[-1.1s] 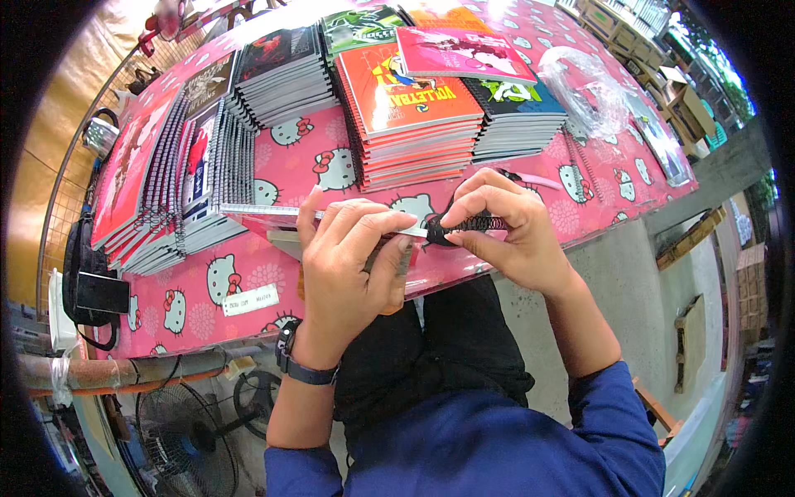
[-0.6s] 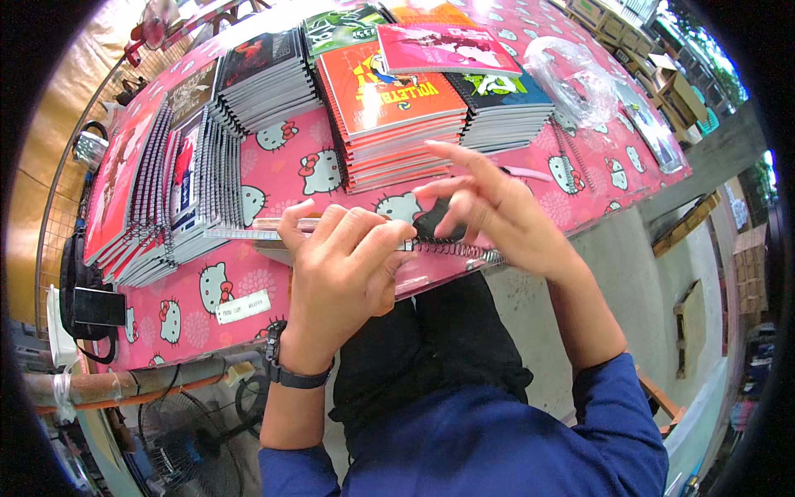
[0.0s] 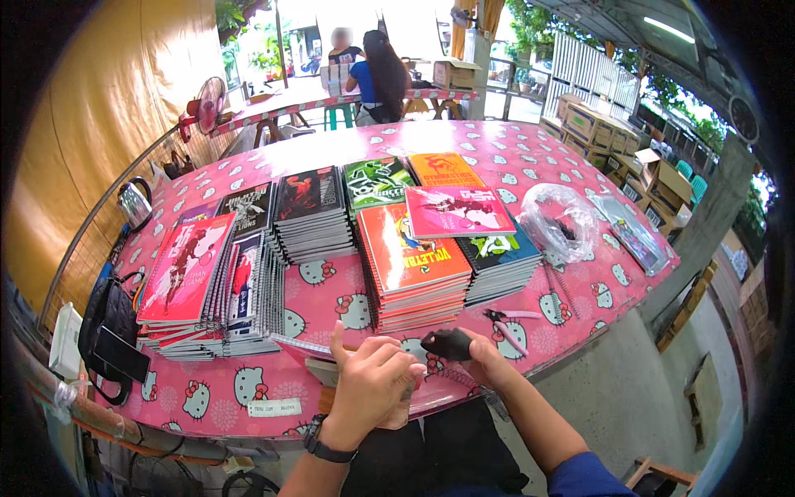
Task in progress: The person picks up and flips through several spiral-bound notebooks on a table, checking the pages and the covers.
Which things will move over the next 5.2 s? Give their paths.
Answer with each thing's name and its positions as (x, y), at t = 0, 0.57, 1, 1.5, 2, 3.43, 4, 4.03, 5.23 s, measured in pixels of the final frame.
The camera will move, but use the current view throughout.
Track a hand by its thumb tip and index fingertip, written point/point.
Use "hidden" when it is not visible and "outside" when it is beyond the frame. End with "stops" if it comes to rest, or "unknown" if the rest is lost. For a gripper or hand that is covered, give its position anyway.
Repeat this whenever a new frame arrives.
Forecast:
black spiral binding coil: (463, 380) (470, 379) (462, 372) (452, 371) (426, 361) (380, 347) (379, 348) (375, 350) hidden
black rubber pad: (448, 344) (429, 347) (414, 333) (386, 348) (363, 332) (337, 311) (333, 308) (339, 302) (444, 350)
left hand: (425, 368)/(417, 361) (391, 374)/(373, 331) (374, 369)/(351, 322) (367, 365)/(342, 317) (331, 352)/(274, 311) (303, 342)/(291, 318) (301, 341)/(291, 319) (300, 342)/(290, 320) (394, 359)/(381, 344)
right hand: (463, 354)/(436, 335) (438, 348)/(419, 342) (418, 345)/(405, 335) (398, 334)/(388, 329) (382, 326)/(369, 324) (338, 307)/(330, 319) (341, 302)/(333, 306) (350, 295)/(338, 298) (397, 375)/(406, 346)

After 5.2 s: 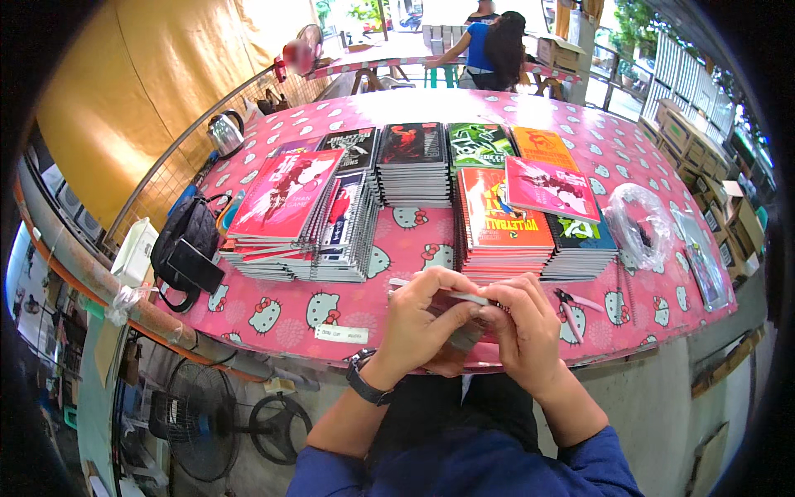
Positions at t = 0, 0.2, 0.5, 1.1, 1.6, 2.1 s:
pink notebook: (447, 302) (418, 252) (279, 190) (286, 187) (265, 188) (299, 188)
pink unbound notebook: (550, 189) (550, 189) (550, 189) (555, 198) (578, 205) (470, 276)
left hand: (473, 304)/(466, 288) (332, 198)/(338, 192) (323, 120)/(326, 125) (341, 162)/(310, 145) (338, 184)/(314, 151) (392, 248)/(374, 211)
right hand: (474, 317)/(489, 292) (549, 266)/(562, 216) (589, 221)/(589, 211) (585, 211)/(594, 210) (622, 240)/(626, 223) (518, 316)/(541, 291)

